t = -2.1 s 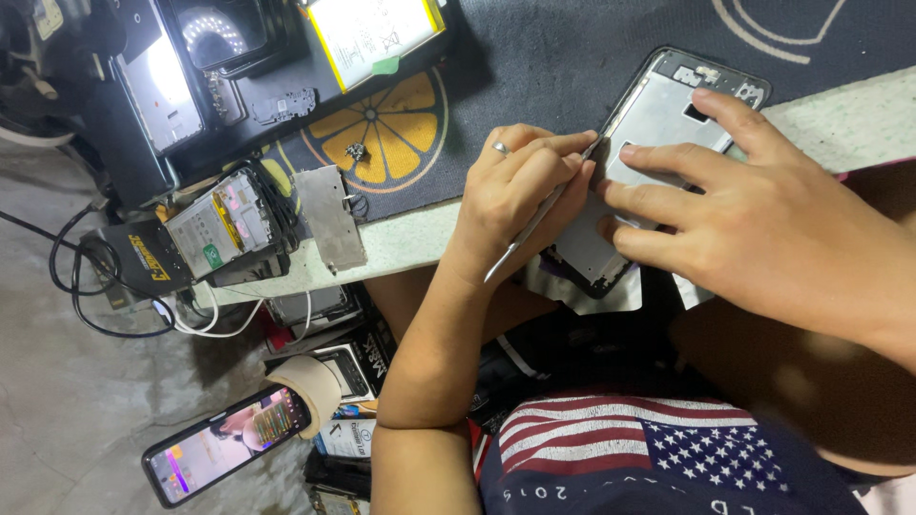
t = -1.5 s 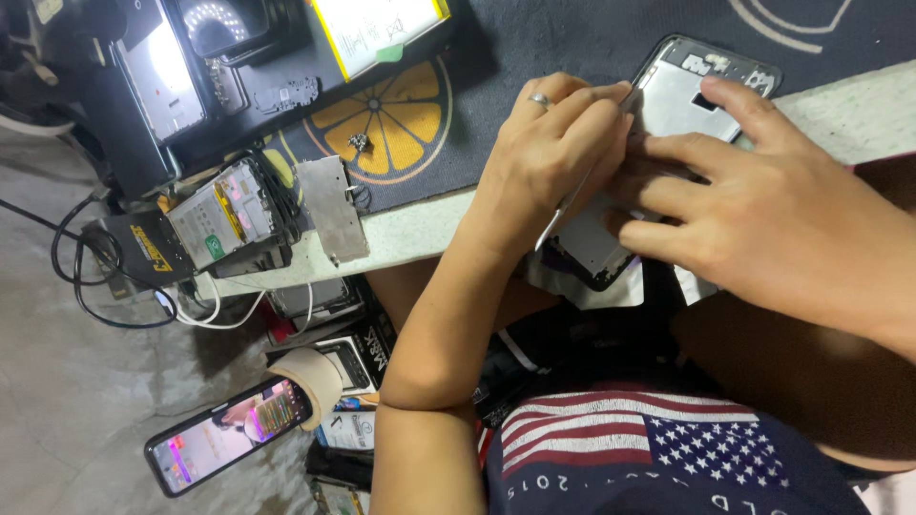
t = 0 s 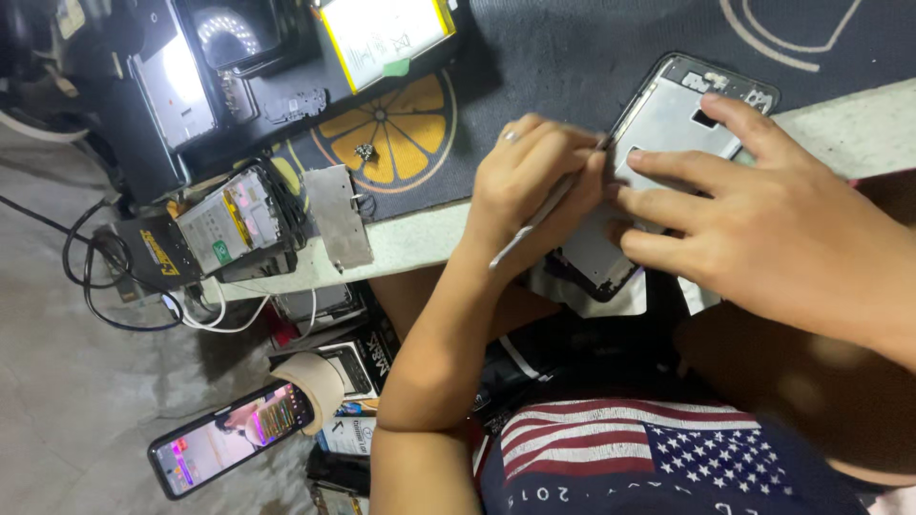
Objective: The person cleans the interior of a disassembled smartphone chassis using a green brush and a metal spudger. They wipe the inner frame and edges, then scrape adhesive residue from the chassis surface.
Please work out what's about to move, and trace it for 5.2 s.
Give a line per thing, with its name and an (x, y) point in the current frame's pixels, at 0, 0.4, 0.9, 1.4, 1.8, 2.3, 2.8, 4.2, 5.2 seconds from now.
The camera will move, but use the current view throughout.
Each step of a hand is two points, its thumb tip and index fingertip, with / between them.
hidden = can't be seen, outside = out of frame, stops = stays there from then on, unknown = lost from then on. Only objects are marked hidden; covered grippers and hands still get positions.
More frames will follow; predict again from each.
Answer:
smartphone chassis: (664, 173) (645, 185) (639, 193) (642, 192) (635, 196) (635, 196) (635, 190) (640, 184) (644, 196)
metal spudger: (548, 206) (543, 217) (555, 206) (576, 198) (570, 191) (579, 165) (578, 174) (534, 231) (544, 241)
left hand: (597, 153)/(586, 157) (593, 155)/(578, 164) (604, 135)/(594, 140) (615, 136)/(606, 126) (612, 134)/(602, 131) (622, 110)/(609, 112) (611, 129)/(605, 125) (575, 194)/(559, 195) (581, 191)/(567, 196)
right hand: (678, 249)/(644, 231) (668, 259)/(633, 244) (661, 263)/(630, 251) (663, 252)/(622, 246) (659, 255)/(629, 252) (664, 254)/(632, 248) (665, 248)/(629, 242) (670, 251)/(609, 227) (658, 154)/(659, 85)

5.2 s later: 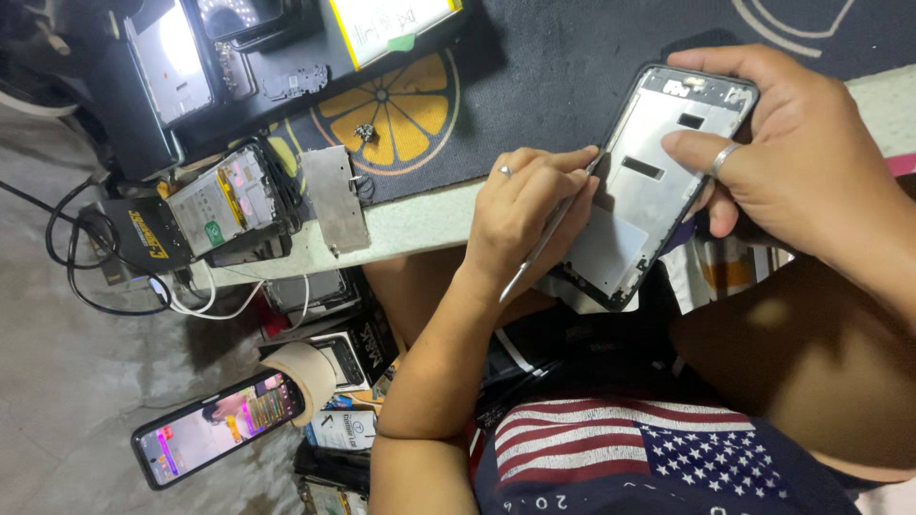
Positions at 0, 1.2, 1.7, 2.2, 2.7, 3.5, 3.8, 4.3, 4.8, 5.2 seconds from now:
metal spudger: (551, 229) (581, 218) (590, 194) (593, 192) (590, 188) (590, 174) (584, 171) (596, 170) stops
left hand: (592, 178)/(578, 182) (618, 152)/(607, 147) (627, 142)/(618, 127) (635, 136)/(625, 119) (627, 136)/(619, 115) (627, 123)/(627, 100) (625, 115)/(618, 115) (639, 120)/(627, 104) (644, 119)/(627, 111) (647, 124)/(631, 109)

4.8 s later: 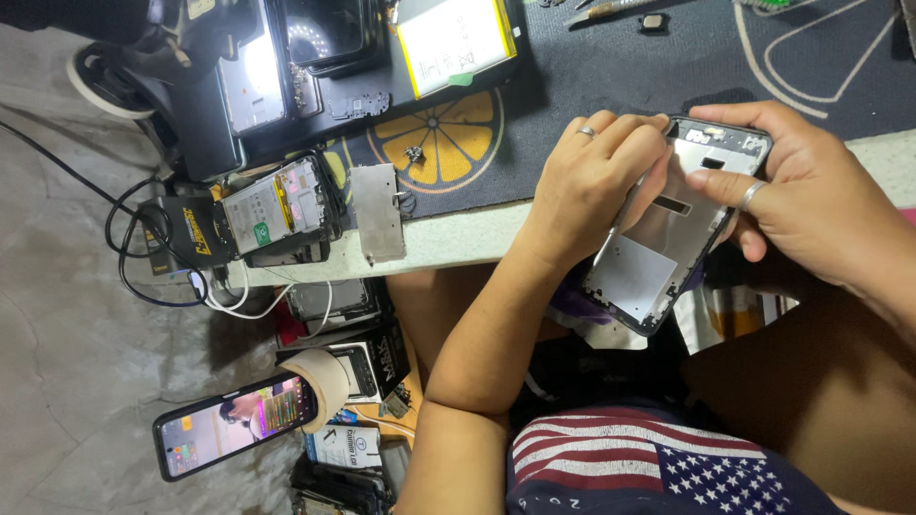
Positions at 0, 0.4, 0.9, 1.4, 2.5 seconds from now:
metal spudger: (625, 205) (627, 207) (627, 207) (626, 208) (614, 231)
left hand: (668, 162)/(654, 153) (671, 166)/(657, 152) (670, 167)/(655, 155) (670, 168)/(653, 157) (648, 189)/(645, 167)

